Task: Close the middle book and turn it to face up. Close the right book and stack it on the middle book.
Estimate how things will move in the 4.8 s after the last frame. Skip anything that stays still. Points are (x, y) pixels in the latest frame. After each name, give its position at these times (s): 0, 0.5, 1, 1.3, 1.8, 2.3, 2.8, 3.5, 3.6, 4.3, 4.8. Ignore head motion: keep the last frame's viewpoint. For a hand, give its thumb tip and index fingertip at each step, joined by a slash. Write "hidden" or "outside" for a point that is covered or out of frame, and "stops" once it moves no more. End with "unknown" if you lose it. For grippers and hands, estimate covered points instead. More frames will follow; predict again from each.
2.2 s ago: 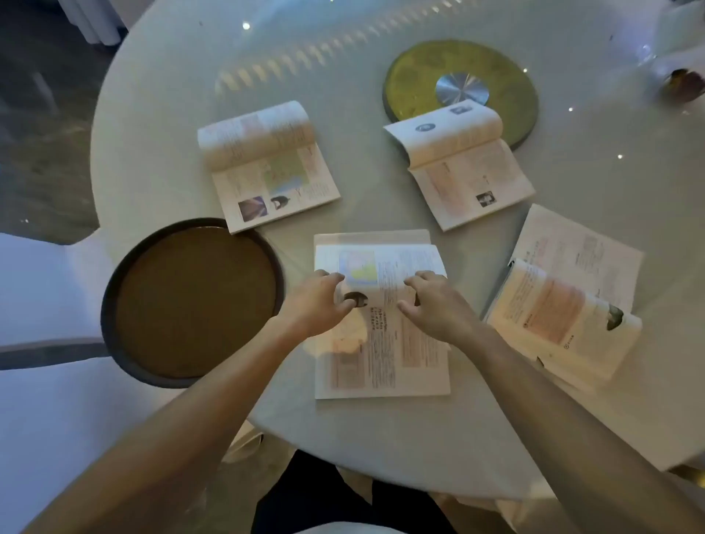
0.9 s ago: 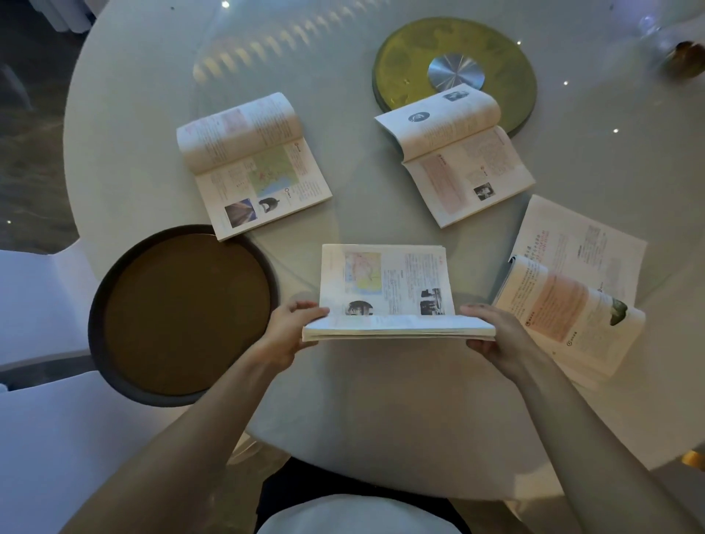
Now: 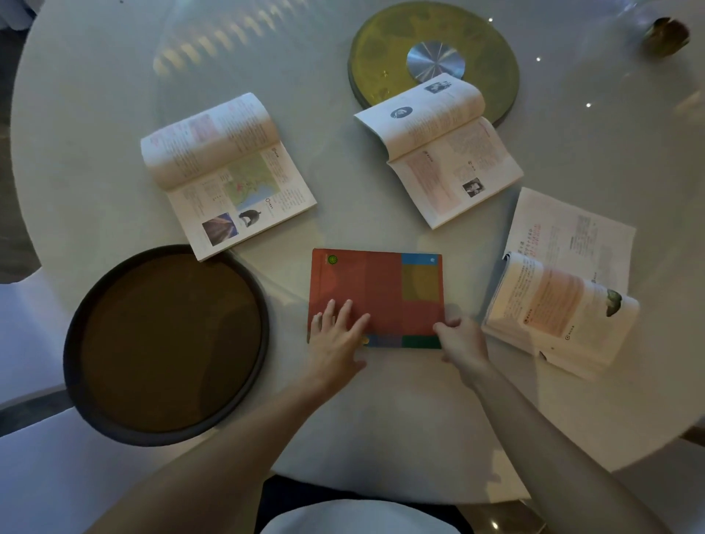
Chinese history textbook with golden relief cover: (377, 298) (371, 298) (403, 267) (405, 275) (397, 288) (391, 284) stops
world history textbook with warship cover: (565, 277) (565, 277) (565, 277) (565, 277) (565, 277) (565, 277) (565, 277) (559, 289) (559, 294) (547, 271) (534, 273)
left hand: (363, 361)/(364, 313) (353, 336)/(357, 324) (375, 273)/(382, 271) (372, 268)/(382, 263) (362, 285)/(361, 281) (360, 292)/(350, 274) (473, 286)/(457, 275) (504, 303)/(498, 306) (506, 301)/(501, 308) (519, 292)/(517, 299) (508, 279)/(499, 281)
right hand: (436, 324)/(440, 329) (443, 339)/(435, 340) (429, 301)/(424, 298) (425, 288)/(416, 286) (430, 306)/(433, 306) (434, 299)/(430, 303) (568, 311)/(570, 310) (620, 355)/(599, 358) (630, 355)/(606, 349) (607, 262)/(602, 267) (594, 287)/(602, 284)

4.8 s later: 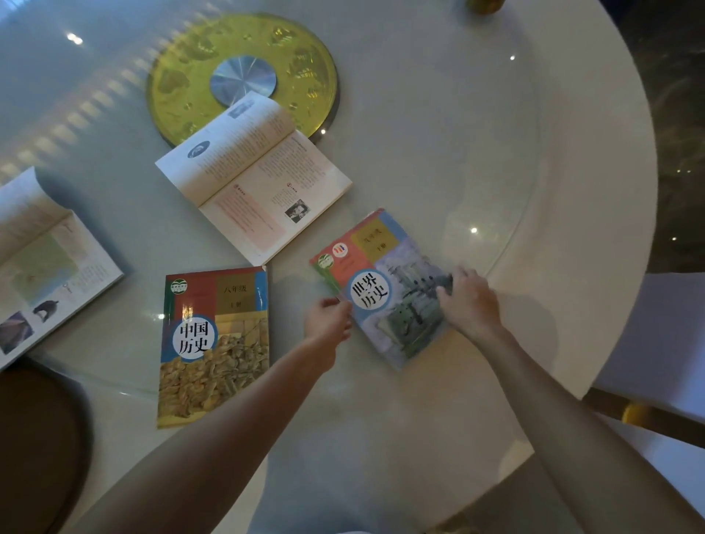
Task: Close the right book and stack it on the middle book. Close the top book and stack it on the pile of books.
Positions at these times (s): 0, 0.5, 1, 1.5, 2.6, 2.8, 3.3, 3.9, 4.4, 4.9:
world history textbook with warship cover: (386, 286) (379, 317) (251, 338) (228, 348) stops
world history textbook with plain beige front: (253, 175) (253, 175) (253, 175) (253, 175) (253, 175) (254, 175) (249, 174) (263, 207) (328, 238) (333, 245)
left hand: (348, 304)/(343, 307) (331, 310)/(323, 307) (192, 334)/(192, 331) (180, 361)/(176, 343) (210, 218)/(192, 220) (219, 210)/(203, 209) (218, 207)/(214, 204) (202, 220)/(200, 219) (279, 242)/(283, 245) (319, 300)/(331, 277)
right hand: (440, 289)/(454, 282) (413, 342)/(410, 346) (295, 359)/(297, 355) (277, 366)/(275, 378) (308, 205)/(312, 209) (310, 198)/(311, 202) (300, 214)/(303, 224) (334, 246)/(328, 238) (362, 256)/(353, 245) (362, 269)/(358, 255)

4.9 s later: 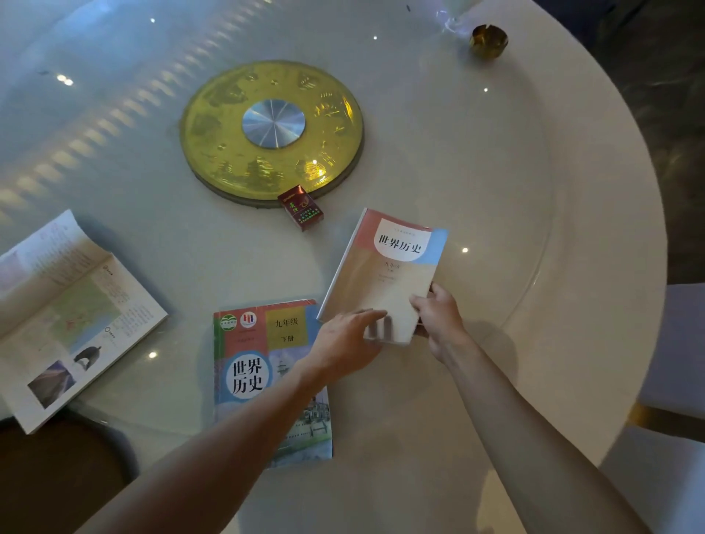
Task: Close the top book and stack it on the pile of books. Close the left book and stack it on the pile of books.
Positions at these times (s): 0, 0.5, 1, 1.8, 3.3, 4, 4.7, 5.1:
world history textbook with plain beige front: (384, 276) (348, 270) (266, 378) (268, 391) (254, 385) stops
Chinese history textbook with horse chariot cover: (66, 313) (66, 313) (66, 313) (66, 313) (55, 326) (27, 310) (60, 306) (113, 330)
left hand: (377, 333)/(384, 308) (295, 282)/(297, 277) (217, 406)/(222, 398) (213, 417)/(228, 403) (3, 419)/(16, 414) outside outside (45, 357)/(10, 341)
right hand: (414, 298)/(407, 285) (392, 292)/(386, 265) (310, 377)/(308, 378) (321, 385)/(324, 399) (143, 325)/(160, 325) (104, 285)/(93, 280) (97, 256)/(90, 251) (156, 287)/(161, 279)

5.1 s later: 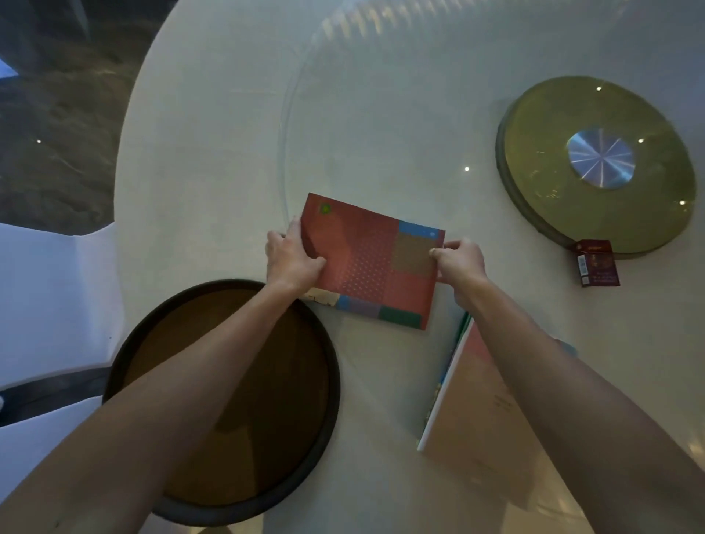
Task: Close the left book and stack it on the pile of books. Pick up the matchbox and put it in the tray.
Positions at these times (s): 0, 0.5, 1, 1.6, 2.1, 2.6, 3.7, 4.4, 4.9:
Chinese history textbook with horse chariot cover: (370, 262) (372, 268) (444, 304) (564, 402) (513, 418) (508, 417) (529, 369) stops
small red matchbox: (597, 263) (597, 263) (597, 263) (597, 263) (597, 263) (597, 263) (597, 263) (601, 263) (575, 256)
left hand: (325, 256)/(303, 221) (312, 241)/(305, 244) (359, 279)/(360, 285) (478, 396)/(485, 410) (451, 404)/(451, 387) (446, 401)/(447, 389) (512, 318)/(489, 298) (594, 283)/(604, 279) (564, 259)/(554, 249)
right hand: (435, 253)/(437, 247) (424, 294)/(440, 271) (510, 323)/(501, 314) (610, 406)/(602, 387) (558, 416)/(546, 408) (548, 438)/(536, 436) (612, 348)/(599, 347) (623, 295)/(604, 277) (581, 275)/(587, 281)

